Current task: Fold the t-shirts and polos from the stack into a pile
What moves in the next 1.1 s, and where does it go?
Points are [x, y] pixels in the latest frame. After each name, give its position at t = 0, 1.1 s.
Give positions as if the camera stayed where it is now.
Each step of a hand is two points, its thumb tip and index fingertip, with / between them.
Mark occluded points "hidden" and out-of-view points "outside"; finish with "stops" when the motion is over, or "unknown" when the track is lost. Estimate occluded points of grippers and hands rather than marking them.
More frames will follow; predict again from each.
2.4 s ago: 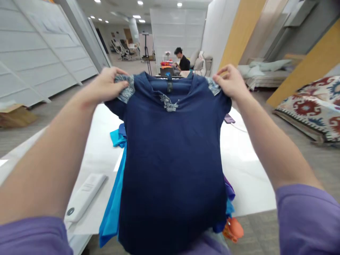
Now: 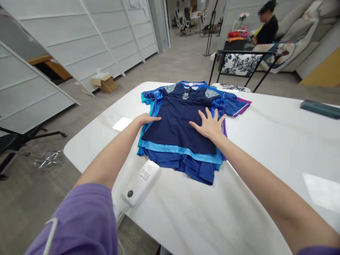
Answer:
navy t-shirt with grey shoulder patches: [183, 120] [144, 120]
stack of blue and purple shirts: [183, 131] [145, 127]
left hand: [161, 119]/[151, 119] [154, 105]/[152, 102]
right hand: [192, 121]/[199, 111] [174, 114]/[186, 109]

